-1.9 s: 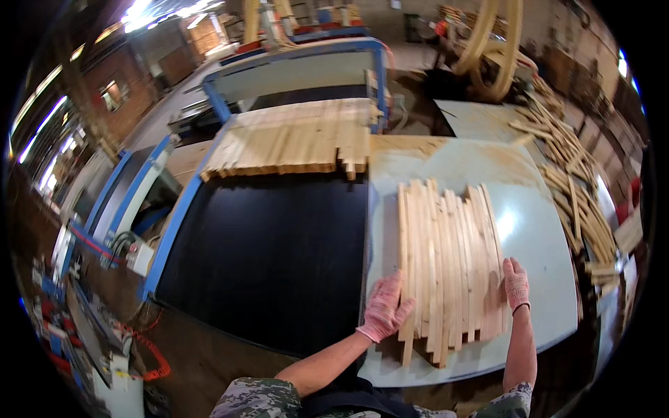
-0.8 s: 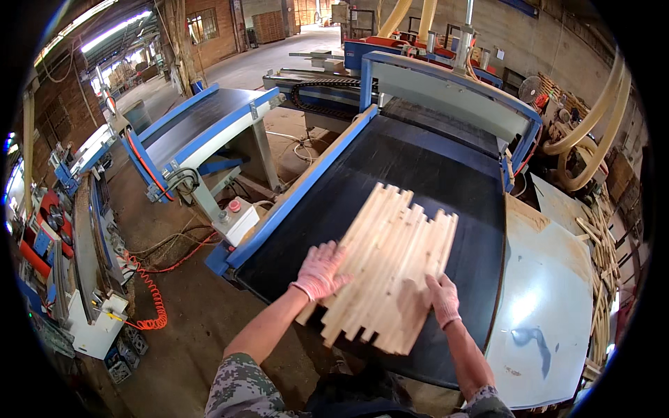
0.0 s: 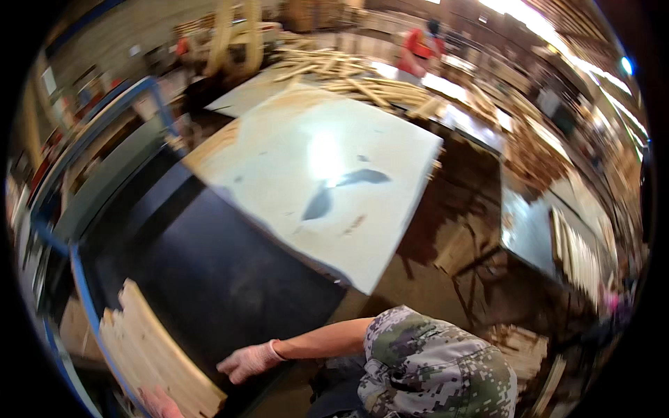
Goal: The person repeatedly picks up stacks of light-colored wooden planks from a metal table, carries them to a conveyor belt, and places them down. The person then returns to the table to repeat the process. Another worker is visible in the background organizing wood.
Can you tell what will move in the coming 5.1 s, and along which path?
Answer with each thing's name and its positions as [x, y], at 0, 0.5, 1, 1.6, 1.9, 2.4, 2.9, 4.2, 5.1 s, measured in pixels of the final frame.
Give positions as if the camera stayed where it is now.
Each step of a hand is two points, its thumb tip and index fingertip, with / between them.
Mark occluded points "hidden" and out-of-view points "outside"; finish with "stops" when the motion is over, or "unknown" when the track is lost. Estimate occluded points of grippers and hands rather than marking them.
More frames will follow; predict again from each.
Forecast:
small bunch of long wooden planks: hidden [481, 97] [481, 97] [481, 97] [481, 97] [481, 97] [481, 97] [481, 106] [550, 124]
left hand: [145, 386]/[134, 386] [392, 249]/[388, 242] [444, 241]/[435, 237] [458, 181]/[451, 181] [458, 174]/[450, 176] [472, 149]/[466, 152] [470, 122]/[464, 123] [475, 107]/[469, 102] [532, 120]/[535, 118]
right hand: [236, 381]/[227, 378] [421, 285]/[416, 280] [449, 312]/[447, 318] [475, 237]/[473, 241] [472, 222]/[471, 224] [485, 162]/[483, 167] [481, 130]/[480, 136] [484, 114]/[489, 115] [546, 122]/[557, 122]

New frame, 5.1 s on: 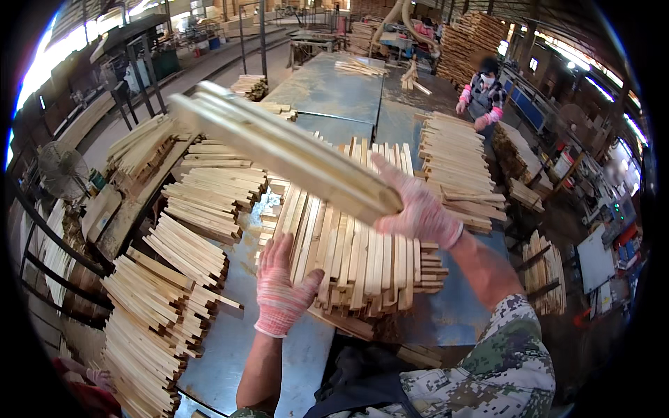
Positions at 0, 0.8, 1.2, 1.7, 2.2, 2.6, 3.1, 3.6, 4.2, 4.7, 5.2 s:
small bunch of long wooden planks: [287, 152] [332, 166] [333, 159] stops
bundle of tan wooden planks: [146, 293] [146, 293] [146, 293] [150, 294] [149, 297] [174, 322] [216, 343] [238, 398] outside outside outside
left hand: [319, 272]/[289, 235] [320, 272]/[290, 249] [215, 340]/[196, 342] [180, 341]/[157, 343] [170, 339]/[149, 335] [206, 372]/[182, 365] [207, 362]/[208, 362] outside outside outside outside
right hand: [380, 227]/[375, 155] [382, 234]/[365, 184] [260, 356]/[254, 341] [192, 285]/[190, 269] [175, 285]/[180, 273] [212, 319]/[215, 309] [222, 323]/[230, 324] [242, 369]/[245, 365] outside outside outside

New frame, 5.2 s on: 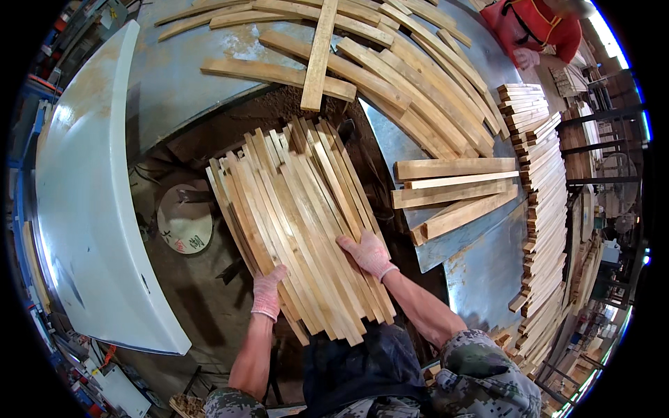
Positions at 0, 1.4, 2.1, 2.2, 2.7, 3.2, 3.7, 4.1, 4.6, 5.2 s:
bundle of tan wooden planks: [303, 240] [312, 199] [330, 197] [323, 196] [391, 242] stops
wide bundle of pale wooden planks: [546, 246] [546, 246] [546, 246] [546, 246] [546, 246] [553, 243] [552, 248] [550, 247] [525, 274] [511, 280]
left hand: [284, 267]/[275, 256] [297, 219]/[274, 224] [291, 220]/[276, 217] [288, 222]/[271, 221] [446, 242]/[439, 235] [521, 227]/[520, 206] [527, 231]/[524, 212] [526, 228]/[523, 215] [471, 262]/[469, 251] [484, 236]/[488, 212]
right hand: [340, 238]/[355, 234] [347, 183]/[363, 177] [325, 279]/[327, 264] [339, 302]/[338, 283] [487, 300]/[493, 305] [509, 299]/[511, 298] [511, 296]/[512, 297] [512, 296]/[511, 298] [461, 334]/[464, 330] [489, 315]/[495, 315]

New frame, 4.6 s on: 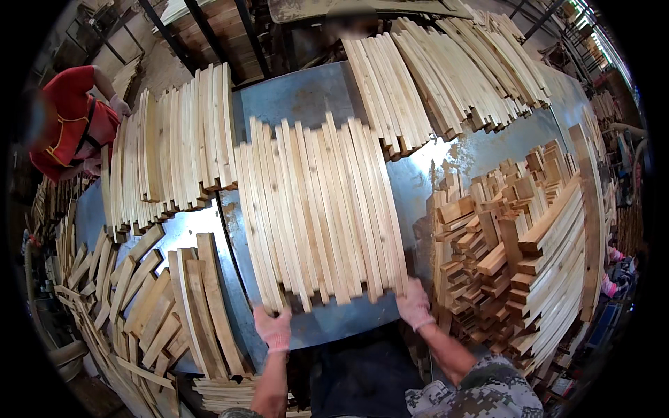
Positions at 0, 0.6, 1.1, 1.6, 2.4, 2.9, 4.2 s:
wide bundle of pale wooden planks: [319, 209] [322, 242] [315, 258] [291, 338] outside outside hidden
left hand: [286, 307]/[273, 308] [268, 262]/[244, 250] [290, 269]/[280, 261] [267, 360]/[250, 340] outside outside outside
right hand: [400, 293]/[401, 280] [392, 237]/[402, 216] [396, 240]/[393, 229] [372, 287]/[360, 271] outside outside outside

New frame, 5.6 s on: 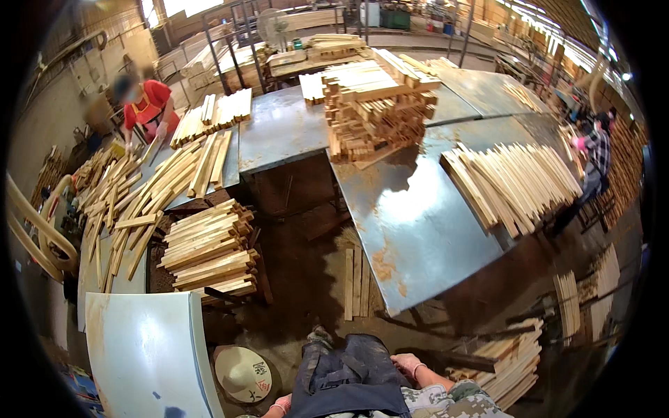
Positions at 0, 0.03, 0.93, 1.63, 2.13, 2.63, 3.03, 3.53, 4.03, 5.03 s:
uneven bundle of pale wooden planks: [311, 87] [311, 87] [311, 87] [311, 87] [318, 92] [318, 102] [321, 104] [323, 107] [309, 116] [305, 132]
left hand: [297, 389]/[305, 393] [296, 384]/[303, 390] [259, 229]/[263, 237] [265, 158]/[266, 163] [272, 142]/[269, 145] [278, 124]/[276, 126] [301, 99]/[295, 97] [300, 100]/[291, 95] [284, 111]/[275, 109] [278, 111]/[271, 113]
right hand: [390, 358]/[388, 363] [387, 352]/[387, 358] [307, 213]/[315, 217] [289, 145]/[295, 152] [328, 92]/[341, 92] [362, 92]/[375, 89] [367, 89]/[374, 95] [346, 90]/[355, 95] [332, 98]/[339, 103] [324, 92]/[332, 98]

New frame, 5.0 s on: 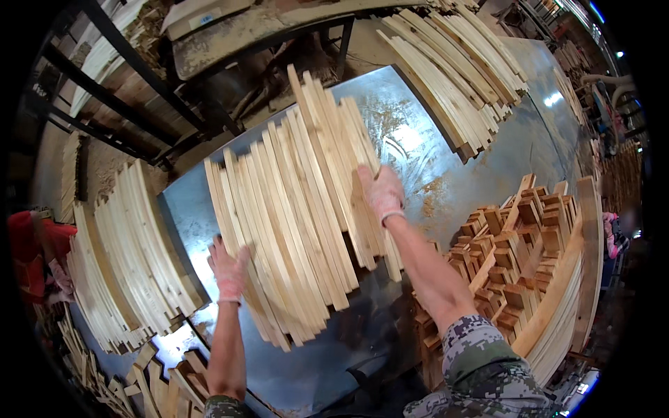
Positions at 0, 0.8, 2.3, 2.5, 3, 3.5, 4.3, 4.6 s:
uneven bundle of pale wooden planks: [303, 219] [300, 302] [338, 355] [329, 369] [279, 414] outside outside outside
left hand: [247, 249]/[224, 237] [261, 359]/[229, 348] [304, 415]/[286, 395] outside outside outside outside outside
right hand: [362, 169]/[378, 176] [351, 301]/[373, 290] [387, 349]/[383, 342] [381, 362]/[378, 360] outside outside outside outside

